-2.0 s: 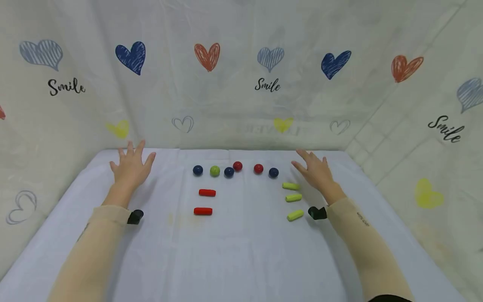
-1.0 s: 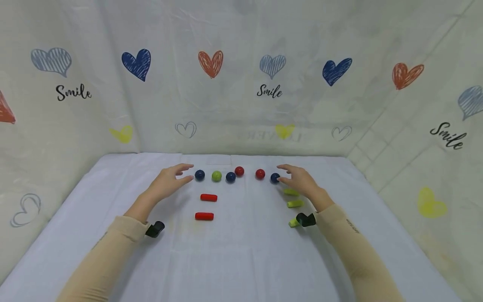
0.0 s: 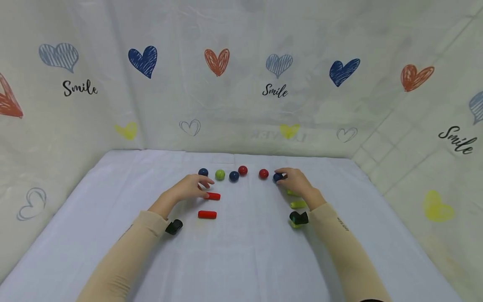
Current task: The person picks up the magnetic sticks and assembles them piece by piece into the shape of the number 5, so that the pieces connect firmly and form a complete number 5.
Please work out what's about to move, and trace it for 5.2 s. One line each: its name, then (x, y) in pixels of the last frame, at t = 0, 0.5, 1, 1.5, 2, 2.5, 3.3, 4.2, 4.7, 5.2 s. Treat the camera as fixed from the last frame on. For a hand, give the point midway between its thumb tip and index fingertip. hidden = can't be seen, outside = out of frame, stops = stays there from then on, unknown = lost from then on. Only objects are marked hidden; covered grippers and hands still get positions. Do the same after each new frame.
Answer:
blue magnetic ball: (278, 177) (277, 177) (276, 179) (270, 183) (263, 186) (257, 187) (251, 188) (252, 188) stops
red magnetic stick: (213, 196) (212, 196) (214, 195) (217, 192) (225, 190) (225, 194) (232, 190) (240, 188) stops
left hand: (217, 191) (215, 195) (216, 196) (221, 193) (228, 191) (229, 194) (236, 190) (244, 188) (233, 177) (217, 168)
right hand: (283, 178) (282, 177) (282, 180) (275, 184) (268, 187) (263, 188) stops

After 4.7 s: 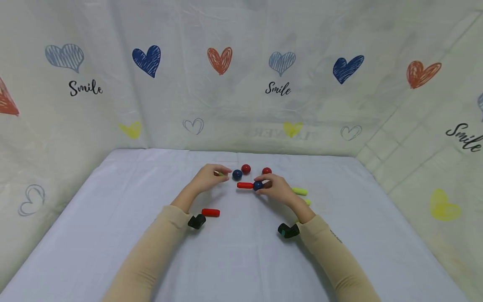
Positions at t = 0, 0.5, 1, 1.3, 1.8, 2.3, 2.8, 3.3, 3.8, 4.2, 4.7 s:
blue magnetic ball: (206, 171) (206, 171) (206, 171) (207, 171) (207, 171) (206, 175) (210, 181) (215, 185) (220, 185) stops
left hand: (236, 176) (220, 166) (214, 168) (215, 169) (214, 172) (214, 175) (219, 181) (225, 186) (230, 186) stops

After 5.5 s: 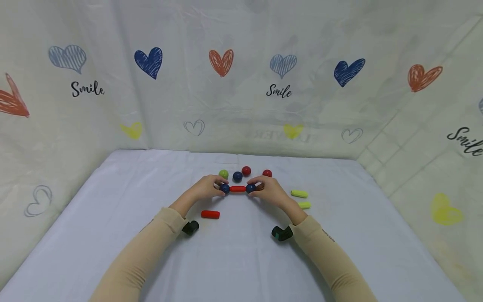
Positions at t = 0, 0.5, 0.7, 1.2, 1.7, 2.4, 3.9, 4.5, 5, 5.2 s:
red magnetic stick: (211, 215) (211, 215) (211, 215) (213, 213) (218, 203) stops
left hand: (233, 189) (225, 195) (221, 206) (217, 216) (222, 207) (225, 202) (227, 191) stops
right hand: (255, 190) (255, 190) (254, 190) (255, 191) (255, 190) (254, 191) (251, 191) (251, 191) (269, 172) (273, 172)

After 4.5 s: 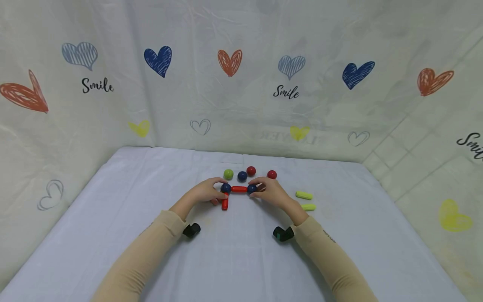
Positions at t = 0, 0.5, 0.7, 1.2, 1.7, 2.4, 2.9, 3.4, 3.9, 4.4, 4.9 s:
red magnetic ball: (272, 174) (272, 174) (272, 174) (271, 174) (270, 174) (258, 180) (242, 203) (230, 211) (225, 210) stops
right hand: (256, 191) (274, 172) (278, 172) (278, 174) (277, 173) (264, 182) (248, 204) (236, 213) (231, 211) (230, 210) (235, 206)

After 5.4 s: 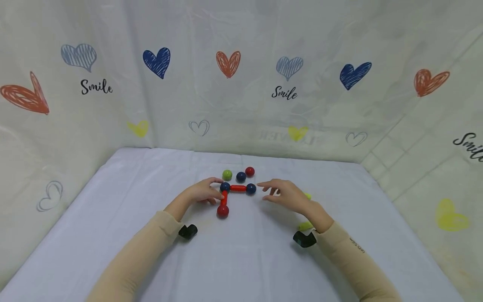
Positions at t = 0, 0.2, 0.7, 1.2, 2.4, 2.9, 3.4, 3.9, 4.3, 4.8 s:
yellow-green magnetic stick: (307, 196) (307, 196) (307, 196) (302, 195) (265, 196) (248, 205) (240, 212) stops
left hand: (229, 190) (227, 190) (226, 201) (229, 212) stops
right hand: (267, 193) (281, 190) (302, 188) (308, 193) (270, 198) (253, 207) (246, 212) (242, 213) (246, 206) (257, 174)

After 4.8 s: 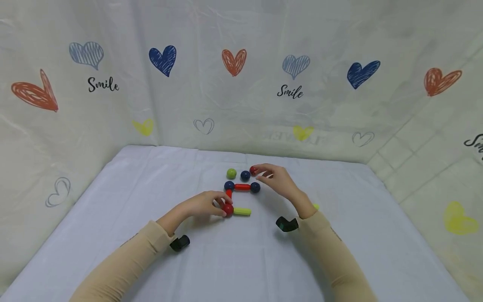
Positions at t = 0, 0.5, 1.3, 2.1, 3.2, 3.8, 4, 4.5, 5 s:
red magnetic ball: (254, 170) (254, 170) (254, 170) (261, 170) (263, 205) (258, 210) stops
right hand: (261, 174) (262, 171) (259, 170) (267, 172) (269, 208) (264, 212) stops

